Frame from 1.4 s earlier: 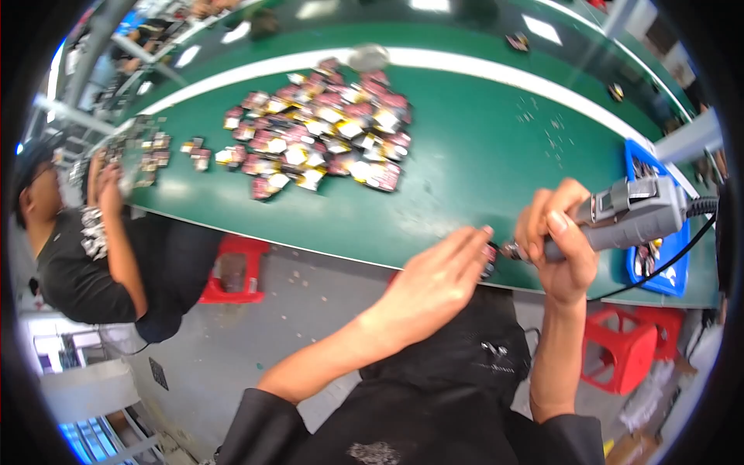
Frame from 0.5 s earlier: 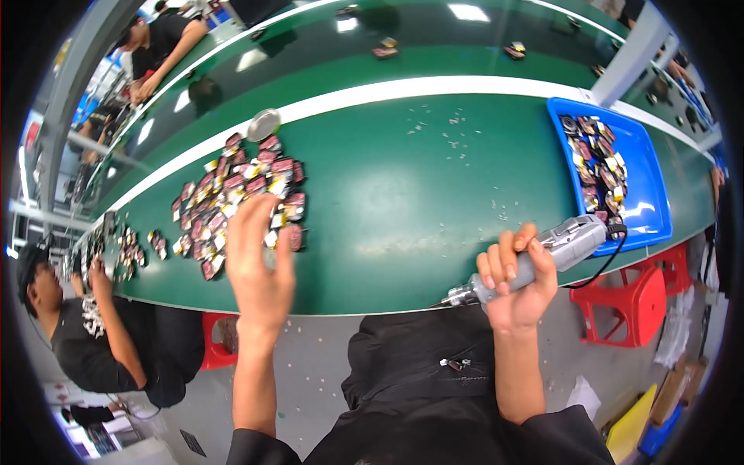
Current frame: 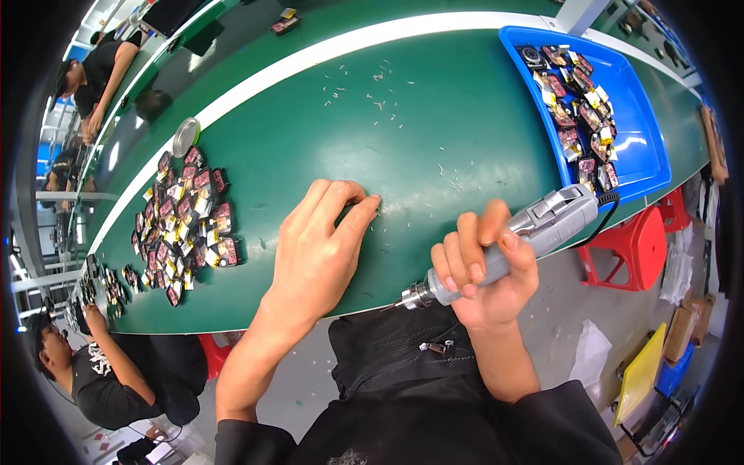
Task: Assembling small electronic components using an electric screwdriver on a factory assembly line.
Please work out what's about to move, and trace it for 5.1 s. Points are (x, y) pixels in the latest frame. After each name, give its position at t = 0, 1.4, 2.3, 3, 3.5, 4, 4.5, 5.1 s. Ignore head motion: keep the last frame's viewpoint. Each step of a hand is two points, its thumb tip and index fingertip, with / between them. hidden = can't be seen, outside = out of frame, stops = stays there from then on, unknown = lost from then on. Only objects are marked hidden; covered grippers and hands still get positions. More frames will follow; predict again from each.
grey electric screwdriver: (511, 246) (507, 300) (492, 285) (504, 250) (503, 245) (485, 272) (437, 314) (446, 311)
black and red module with battery: (285, 22) (285, 22) (285, 22) (285, 22) (220, 60) (358, 282) (371, 279) (392, 283)
tiny silver screw: (378, 210) (370, 331) (394, 316) hidden hidden hidden hidden hidden
left hand: (361, 220)/(369, 200) (370, 330)/(375, 324) (388, 314)/(387, 311) (218, 71)/(209, 70) (233, 72)/(223, 62) (347, 310)/(343, 270) (350, 292)/(352, 267) (362, 312)/(359, 278)
right hand: (508, 231)/(493, 240) (597, 258)/(572, 264) (564, 248)/(529, 260) (500, 230)/(485, 237) (497, 238)/(484, 245) (496, 262)/(482, 270) (417, 321)/(409, 326) (413, 325)/(407, 320)

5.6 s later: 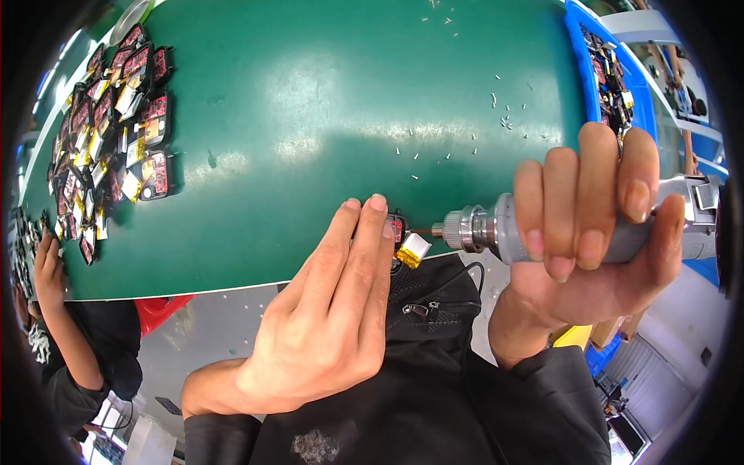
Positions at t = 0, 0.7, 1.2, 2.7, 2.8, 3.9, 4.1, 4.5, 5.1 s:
grey electric screwdriver: (581, 227) (570, 223) (574, 222) (574, 208) (578, 207) (596, 277) (590, 278) (592, 277) (568, 205)
tiny silver screw: hidden hidden hidden hidden hidden (397, 296) (395, 303) (414, 283) hidden
left hand: (352, 281)/(363, 231) (355, 269)/(374, 232) (352, 283)/(369, 234) outside outside (389, 297)/(401, 292) (391, 303)/(402, 297) (400, 276)/(396, 284) outside
right hand: (688, 211)/(645, 222) (673, 192)/(621, 207) (663, 175)/(590, 216) (568, 206)/(554, 214) (569, 210)/(552, 217) (671, 253)/(655, 258) (668, 253)/(651, 259) (664, 256)/(646, 269) (600, 188)/(582, 195)

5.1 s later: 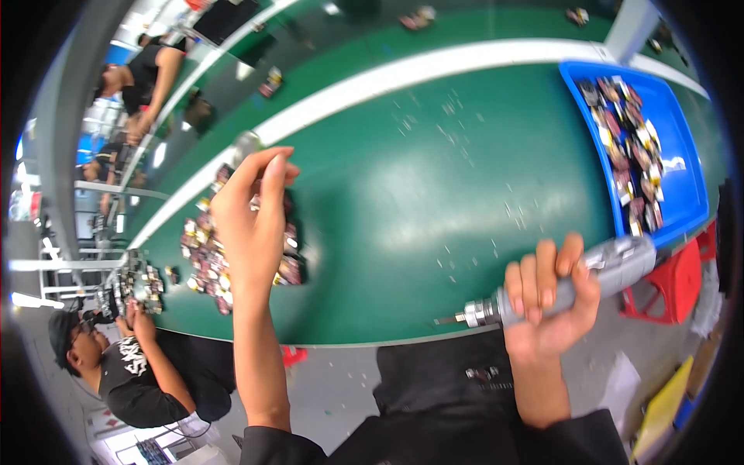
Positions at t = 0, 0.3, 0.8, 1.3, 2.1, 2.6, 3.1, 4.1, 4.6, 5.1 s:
grey electric screwdriver: (558, 285) (556, 290) (563, 281) (538, 330) (525, 340) (520, 306) (456, 316) (566, 298) (576, 299) (580, 301)
black and red module with battery: (271, 83) (263, 90) (301, 107) (420, 315) (433, 327) (432, 326) (428, 327) hidden hidden hidden
left hand: (279, 156)/(287, 150) (273, 95)/(252, 100) (290, 124)/(298, 96) (398, 324)/(416, 295) (415, 339)/(427, 312) (416, 338)/(426, 314) (417, 343)/(424, 316) (313, 211)/(307, 184) (373, 129)/(380, 117) (403, 276)/(397, 279)
right hand: (590, 261)/(571, 273) (564, 276)/(550, 284) (565, 267)/(550, 278) (547, 316)/(533, 326) (529, 341)/(516, 345) (589, 271)/(542, 294) (478, 302)/(467, 316) (565, 288)/(550, 297) (565, 297)/(549, 309) (584, 289)/(566, 303)

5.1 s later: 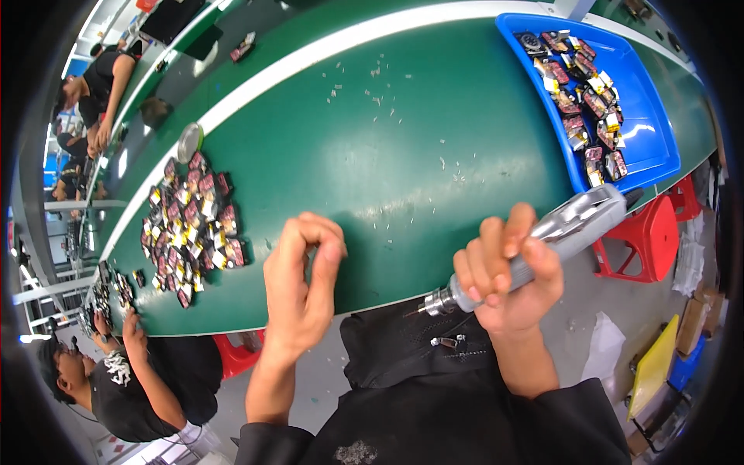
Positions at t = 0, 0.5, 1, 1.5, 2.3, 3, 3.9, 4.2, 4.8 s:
grey electric screwdriver: (532, 250) (492, 274) (503, 290) (513, 242) (508, 238) (439, 311) (449, 275) (421, 251) (419, 246)
black and red module with battery: (243, 46) (243, 46) (243, 46) (243, 46) (218, 79) (352, 282) stops
tiny silver screw: hidden (363, 309) (382, 310) hidden hidden hidden hidden hidden hidden
left hand: (334, 239)/(330, 243) (356, 305)/(365, 305) (377, 309)/(375, 309) (344, 238)/(321, 190) (214, 93)/(218, 75) (347, 298)/(349, 266) (355, 309)/(355, 276) (357, 305)/(359, 276) (358, 303)/(358, 275)
right hand: (534, 236)/(515, 253) (577, 227)/(541, 244) (585, 253)/(544, 271) (571, 215)/(545, 232) (500, 236)/(486, 246) (415, 314)/(408, 323) (521, 240)/(480, 260) (476, 193)/(432, 230) (464, 185)/(426, 225)

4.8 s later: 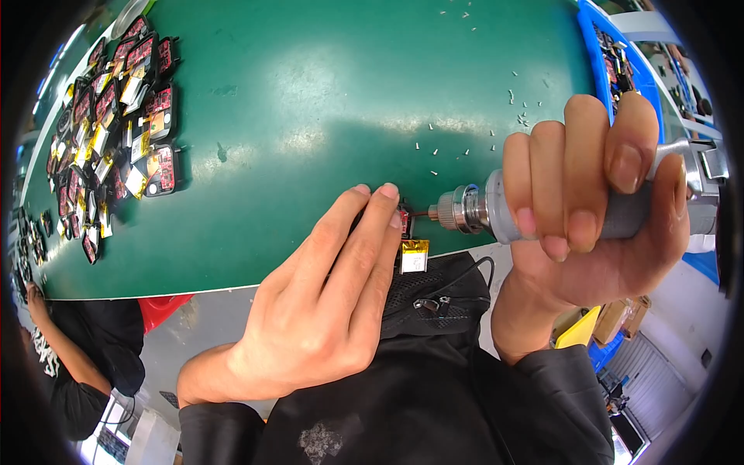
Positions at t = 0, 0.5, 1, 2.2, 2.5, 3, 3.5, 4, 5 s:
grey electric screwdriver: (575, 203) (592, 215) (654, 201) (596, 222) (598, 223) (606, 265) (590, 279) (598, 287) (607, 226)
black and red module with battery: (406, 232) (407, 242) (405, 277) hidden hidden hidden hidden hidden hidden
tiny silver screw: hidden hidden hidden hidden hidden (393, 288) (406, 307) (414, 300) hidden
left hand: (360, 257)/(380, 217) (355, 269)/(374, 222) (363, 264)/(386, 219) outside (327, 24)/(321, 17) (382, 276)/(401, 287) (392, 292)/(412, 313) (409, 290)/(419, 306) (232, 140)/(253, 138)
right hand: (674, 169)/(628, 189) (691, 152)/(601, 200) (631, 231)/(578, 209) (587, 226)/(571, 236) (588, 226)/(572, 236) (676, 239)/(660, 250) (672, 249)/(655, 264) (675, 275)/(658, 277) (638, 201)/(625, 207)

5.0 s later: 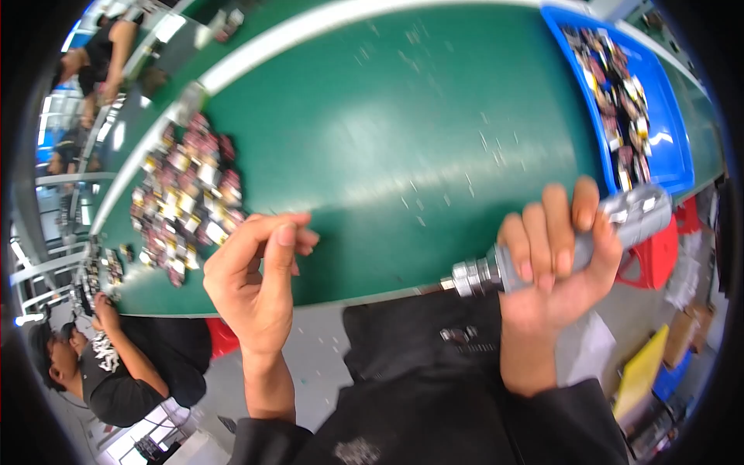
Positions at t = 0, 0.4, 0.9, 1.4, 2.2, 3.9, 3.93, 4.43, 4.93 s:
grey electric screwdriver: (564, 244) (543, 243) (544, 232) (543, 238) (472, 299) (485, 249) (488, 251) (503, 276) (504, 275)
black and red module with battery: (228, 23) (225, 42) (232, 42) (254, 48) (385, 272) (392, 274) stops
left hand: (285, 218)/(299, 214) (235, 51)/(213, 49) (238, 51)/(226, 51) (259, 68)/(259, 43) (380, 280)/(386, 255) (391, 298)/(396, 269) (392, 301)/(396, 270) (403, 300)/(402, 264) (398, 296)/(396, 265)
right hand: (601, 211)/(580, 222) (548, 228)/(534, 237) (538, 219)/(525, 230) (543, 219)/(528, 230) (436, 302)/(430, 308) (562, 208)/(521, 239) (565, 207)/(526, 238) (589, 234)/(553, 253) (596, 232)/(546, 253)

